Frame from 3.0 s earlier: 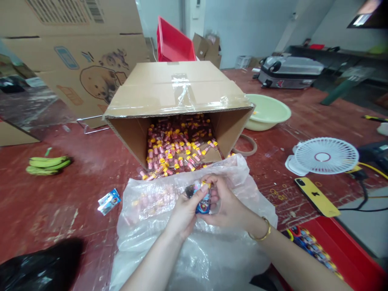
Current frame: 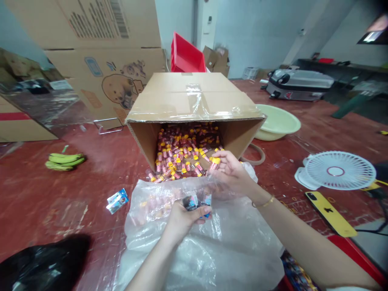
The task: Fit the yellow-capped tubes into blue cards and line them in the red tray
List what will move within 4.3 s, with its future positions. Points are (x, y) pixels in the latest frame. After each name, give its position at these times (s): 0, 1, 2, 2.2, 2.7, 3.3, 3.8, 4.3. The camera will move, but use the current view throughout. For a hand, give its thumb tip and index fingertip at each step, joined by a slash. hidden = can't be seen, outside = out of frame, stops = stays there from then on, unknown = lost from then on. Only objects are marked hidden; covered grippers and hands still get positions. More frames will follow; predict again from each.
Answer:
stack of blue cards: (197, 204) (203, 196) (208, 203) (210, 203) (216, 202) (190, 211) (197, 206) (199, 208)
yellow-capped tube: (213, 167) (217, 197) (366, 261) outside hidden hidden hidden hidden
yellow-capped tube: hidden hidden hidden hidden hidden hidden (214, 179) (211, 186)
left hand: (212, 206)/(208, 207) (218, 190)/(219, 190) (223, 201)/(215, 194) unknown
right hand: (212, 169)/(213, 156) (210, 216)/(215, 188) (345, 266)/(373, 256) outside outside (192, 165)/(195, 159) (215, 189)/(218, 178) (211, 192)/(213, 182)

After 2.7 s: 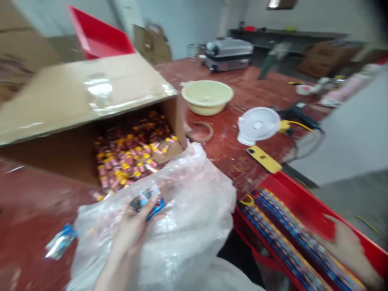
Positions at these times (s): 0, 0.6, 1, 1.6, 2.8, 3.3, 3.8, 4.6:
stack of blue cards: (148, 203) (114, 229) (125, 218) (128, 218) (140, 209) hidden hidden (126, 209)
yellow-capped tube: hidden hidden (120, 186) (125, 193) (156, 203) (305, 208) (324, 250) hidden
left hand: (160, 196)/(156, 194) (125, 217)/(134, 218) (142, 213)/(135, 216) (145, 211)/(141, 212) (154, 203)/(159, 203) unknown
right hand: (306, 234)/(312, 217) (134, 169)/(134, 163) (124, 196)/(122, 184) (127, 200)/(127, 188) (155, 222)/(153, 194) (290, 219)/(303, 204) (314, 249)/(328, 244) (127, 165)/(132, 166)

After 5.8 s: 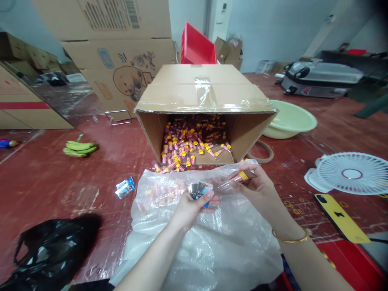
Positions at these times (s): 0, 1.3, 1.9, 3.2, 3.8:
stack of blue cards: (201, 192) (209, 199) (209, 200) (211, 202) (210, 192)
yellow-capped tube: (237, 179) (235, 184) (235, 180) (224, 184) (225, 193)
left hand: (216, 192)/(215, 193) (221, 200)/(216, 201) (223, 198)/(222, 203) (224, 196)/(224, 195) (225, 188)/(226, 189)
right hand: (233, 183)/(240, 172) (228, 177)/(229, 177) (235, 181)/(241, 171) (224, 179)/(230, 178) (214, 212)/(224, 184)

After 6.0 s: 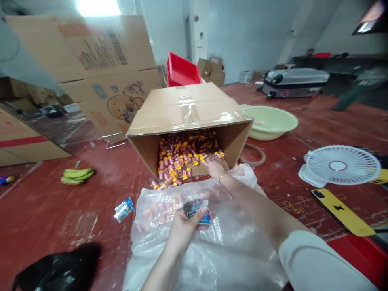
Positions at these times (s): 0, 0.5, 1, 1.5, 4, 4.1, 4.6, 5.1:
stack of blue cards: (196, 211) (198, 206) (198, 205) (198, 198) (193, 204) (189, 203) (197, 201) (199, 199)
yellow-capped tube: hidden (214, 176) (207, 187) (209, 204) hidden hidden hidden hidden
yellow-capped tube: hidden hidden hidden hidden hidden (203, 160) (216, 180) (212, 200)
left hand: (208, 207)/(208, 209) (209, 202)/(211, 206) (215, 209)/(210, 214) (210, 190)/(216, 195) (205, 204)/(205, 205) (202, 203)/(201, 204) (212, 203)/(208, 202) (214, 193)/(217, 195)
right hand: (200, 160)/(201, 159) (213, 183)/(216, 170) (208, 195)/(208, 184) (205, 231)/(208, 193) (201, 155)/(202, 156) (202, 159)/(203, 158) (219, 182)/(221, 175) (208, 225)/(212, 191)

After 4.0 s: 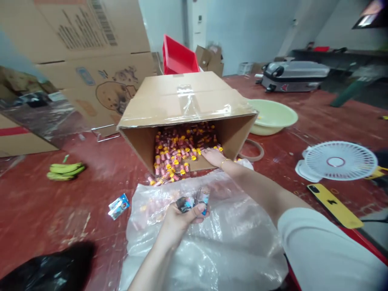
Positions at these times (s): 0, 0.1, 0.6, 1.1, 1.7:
stack of blue cards: (192, 203) (188, 202) (197, 199) (199, 197) (205, 201)
yellow-capped tube: hidden (202, 155) (218, 178) (212, 198) (220, 200)
left hand: (206, 203)/(205, 204) (202, 202)/(201, 202) (212, 202)/(207, 200) (215, 192)/(218, 192) (224, 199)/(223, 197)
right hand: (199, 150)/(201, 151) (200, 155)/(201, 153) (221, 180)/(223, 172) (208, 224)/(212, 189) (212, 218)/(218, 191)

